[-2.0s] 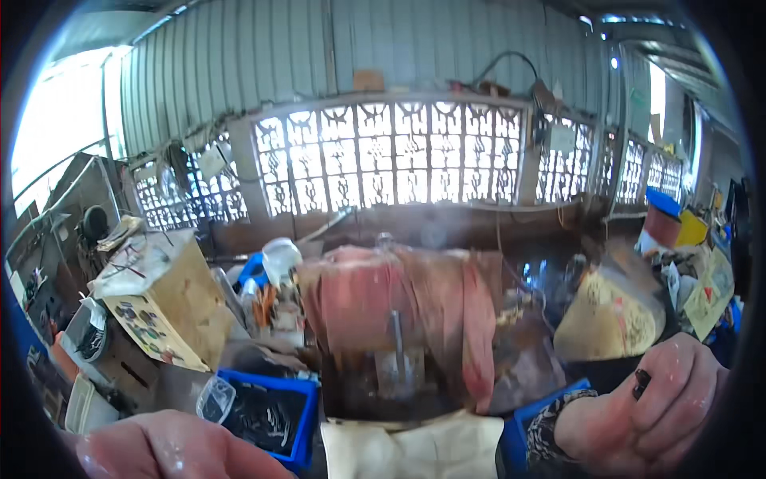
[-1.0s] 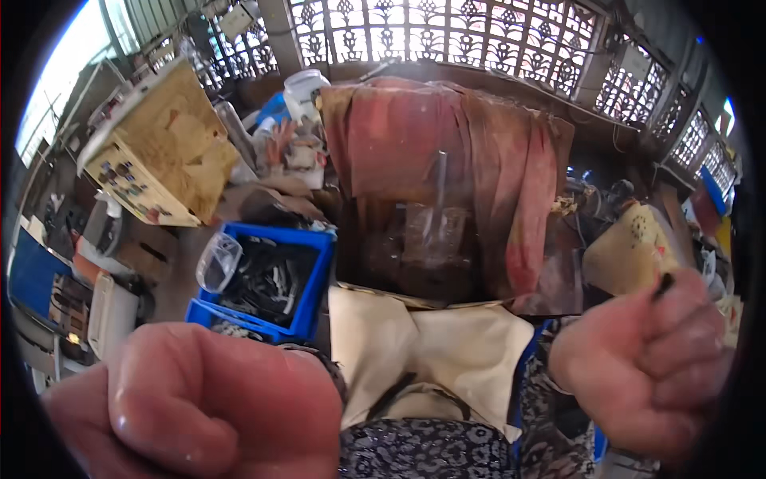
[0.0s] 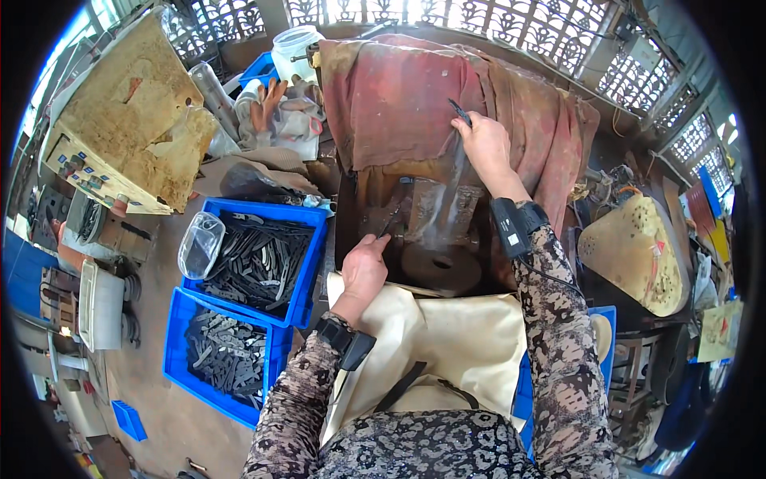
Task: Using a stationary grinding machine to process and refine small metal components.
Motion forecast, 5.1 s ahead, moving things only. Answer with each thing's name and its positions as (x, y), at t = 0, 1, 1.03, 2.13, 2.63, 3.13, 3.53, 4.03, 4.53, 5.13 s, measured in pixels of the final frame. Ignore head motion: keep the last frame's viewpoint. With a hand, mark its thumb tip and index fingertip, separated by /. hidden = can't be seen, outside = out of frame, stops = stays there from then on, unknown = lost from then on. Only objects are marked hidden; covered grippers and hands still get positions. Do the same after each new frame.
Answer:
bundle of dark metal blades: (461, 114) (463, 118) (460, 115) (448, 349) (484, 272) (473, 263) (485, 254) (445, 351) (438, 355) (454, 200)
metal clamp fixture with lever handle: (448, 195) (451, 193) (448, 195) (455, 273) (452, 288) (452, 288) (452, 288) (446, 281) (445, 281) (447, 220)
flat metal blade: hidden hidden hidden (441, 242) (431, 218) (435, 252) hidden hidden hidden hidden
flat metal blade: hidden hidden hidden hidden hidden (457, 250) (427, 264) (426, 235) (433, 243) hidden
left hand: (377, 254)/(388, 238) (384, 257)/(390, 248) (382, 257)/(388, 249) (395, 240)/(396, 237) (409, 250)/(402, 255) (435, 280)/(425, 285) (420, 293)/(428, 273) (399, 233)/(417, 225) (402, 243)/(421, 237) (388, 247)/(393, 239)
right hand: (454, 123)/(467, 124) (457, 124)/(465, 123) (455, 123)/(463, 122) (448, 346)/(448, 338) (475, 274)/(471, 267) (467, 264)/(463, 250) (469, 266)/(468, 257) (439, 356)/(444, 340) (444, 357)/(441, 340) (460, 201)/(472, 186)

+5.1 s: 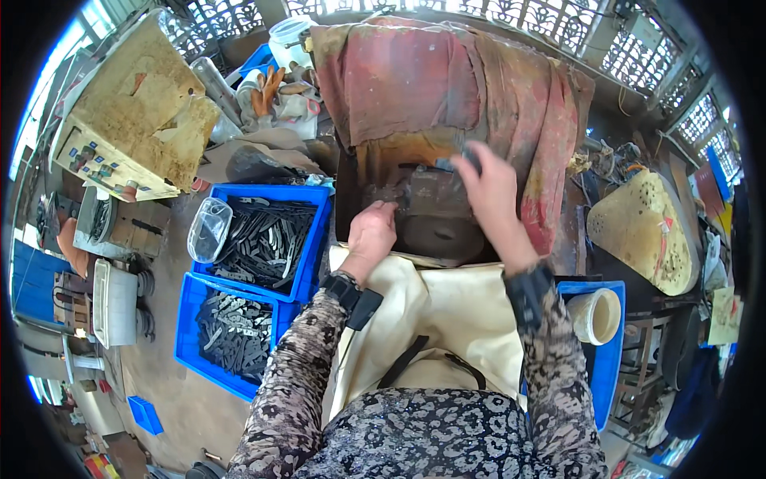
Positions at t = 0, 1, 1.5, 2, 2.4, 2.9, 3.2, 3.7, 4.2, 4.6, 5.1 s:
bundle of dark metal blades: (448, 164) (484, 224) (479, 248) (475, 244) (471, 246) (472, 247) (462, 244) (462, 247) (494, 265) (502, 297) (490, 303)
metal clamp fixture with lever handle: (443, 186) (446, 168) stops
left hand: (390, 217)/(394, 209) (391, 214)/(390, 214) (409, 252)/(412, 244) (421, 285)/(417, 272) (413, 280)/(403, 270) (401, 252)/(388, 243) (402, 250)/(390, 245) (403, 246)/(390, 243) (410, 245)/(395, 242) (405, 260)/(401, 249) (356, 289)/(351, 281)
right hand: (454, 164)/(465, 151) (476, 232)/(489, 221) (477, 260)/(487, 256) (475, 258)/(485, 252) (474, 259)/(483, 255) (470, 258)/(481, 254) (470, 256)/(476, 253) (473, 257)/(475, 256) (489, 271)/(494, 259) (502, 303)/(507, 295) (492, 312)/(489, 294)

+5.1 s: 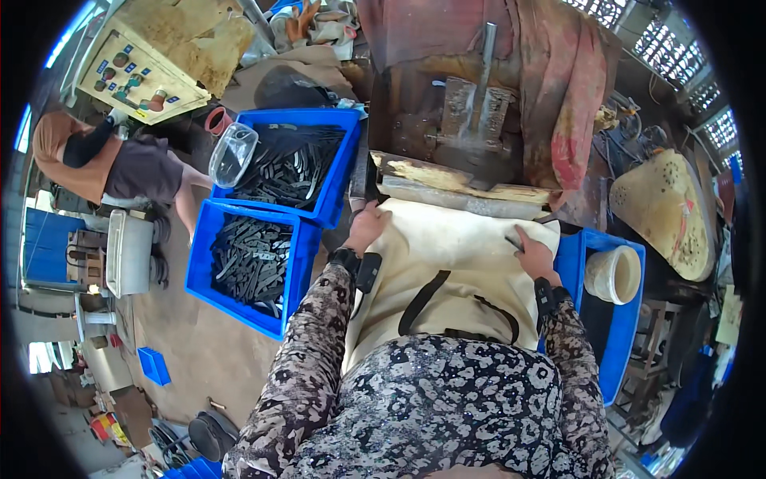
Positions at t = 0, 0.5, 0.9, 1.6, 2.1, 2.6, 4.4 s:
bundle of dark metal blades: (516, 244) (512, 244) (499, 258) (536, 131) (488, 22) (490, 26) (479, 22)
left hand: (381, 217)/(376, 209) (405, 222)/(408, 211) (413, 237)/(396, 231) (441, 177)/(440, 172) (454, 151)/(444, 156) (455, 159)/(446, 167) (452, 158)/(439, 163)
right hand: (517, 254)/(516, 235) (520, 252)/(517, 246) (510, 261)/(507, 257) (519, 150)/(526, 145) (484, 26)/(496, 26) (486, 32)/(498, 35) (479, 31)/(490, 34)

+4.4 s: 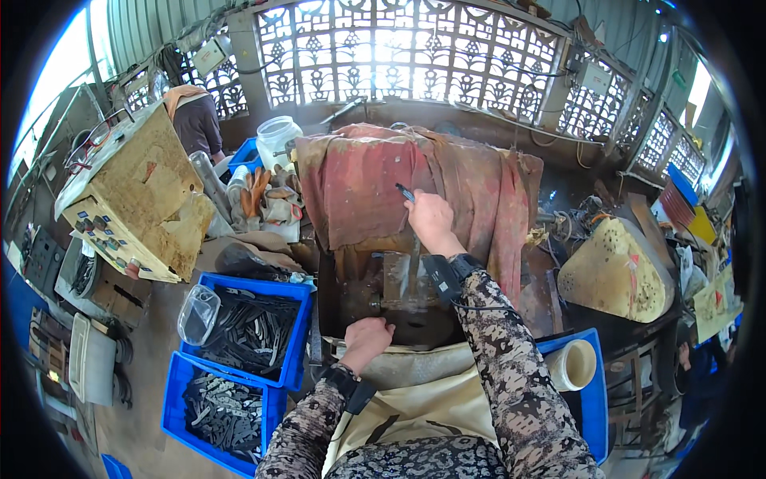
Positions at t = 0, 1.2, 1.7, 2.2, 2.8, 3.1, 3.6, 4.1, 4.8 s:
bundle of dark metal blades: (407, 194) (404, 195) (431, 305) (420, 388) (441, 319) (428, 321) (421, 328) (423, 324) (448, 331)
metal clamp fixture with lever handle: (414, 263) (410, 267) (405, 299) (419, 333) (419, 343) stops
flat metal blade: hidden hidden hidden (410, 303) (406, 296) (415, 330) (419, 326) (330, 330) (259, 328)
left hand: (393, 326)/(383, 330) (391, 328)/(382, 332) (375, 306)/(364, 282) (376, 307)/(377, 308) (398, 327)/(393, 332) (406, 343)/(401, 346) (404, 353)/(398, 357) (380, 365)/(371, 369) (274, 346)/(274, 349)
right hand: (407, 204)/(417, 204) (406, 206)/(414, 206) (418, 308)/(428, 298) (419, 391)/(420, 383) (435, 319)/(431, 309) (422, 321)/(420, 311) (420, 328)/(417, 317) (415, 332)/(416, 318) (442, 326)/(431, 334)

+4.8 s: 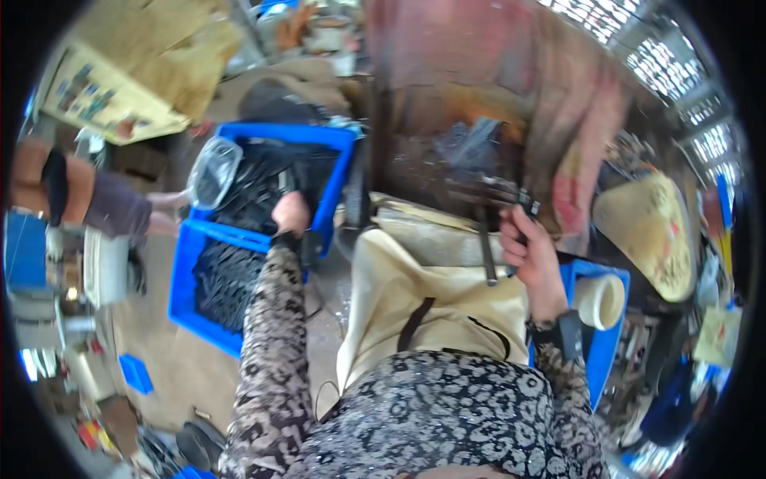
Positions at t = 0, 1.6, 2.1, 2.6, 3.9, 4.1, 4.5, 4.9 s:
bundle of dark metal blades: (525, 216) (503, 270) (499, 275) (483, 285) (501, 228) (520, 94) (490, 32) (486, 142)
metal clamp fixture with lever handle: (481, 211) (482, 206) (486, 207) (483, 204) (495, 186) (494, 141) (498, 143) (488, 128)
flat metal blade: hidden hidden (302, 177) (452, 130) hidden hidden hidden hidden
left hand: (302, 204)/(301, 207) (263, 261)/(261, 257) (292, 170)/(292, 168) (445, 143)/(448, 141) (422, 157)/(435, 149) (419, 165)/(423, 158) (408, 160)/(409, 157) (400, 152)/(400, 147)
right hand: (521, 208)/(505, 214) (485, 282)/(490, 263) (483, 283)/(489, 265) (474, 288)/(481, 271) (499, 231)/(504, 210) (515, 107)/(522, 94) (494, 55)/(489, 53) (475, 160)/(477, 168)

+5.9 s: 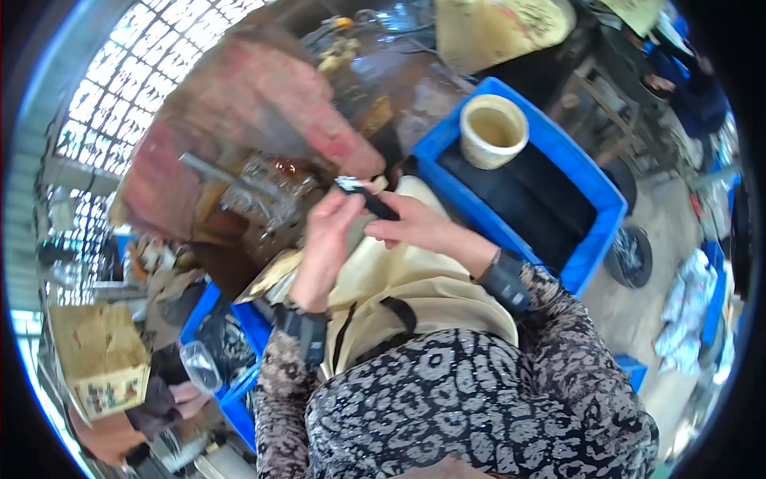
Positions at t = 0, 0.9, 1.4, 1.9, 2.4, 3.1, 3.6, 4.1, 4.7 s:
bundle of dark metal blades: (370, 200) (481, 144) (517, 128) (493, 130) (556, 196) (565, 247) hidden hidden hidden
left hand: (362, 200)/(372, 193) (316, 191)/(311, 176) unknown
right hand: (373, 214)/(365, 218) (549, 223)/(549, 224) (526, 139)/(532, 144) (505, 138)/(508, 140) (552, 212)/(554, 219) (556, 255)/(558, 262) (555, 258)/(559, 262) (557, 255)/(561, 261) (591, 267)/(586, 268)

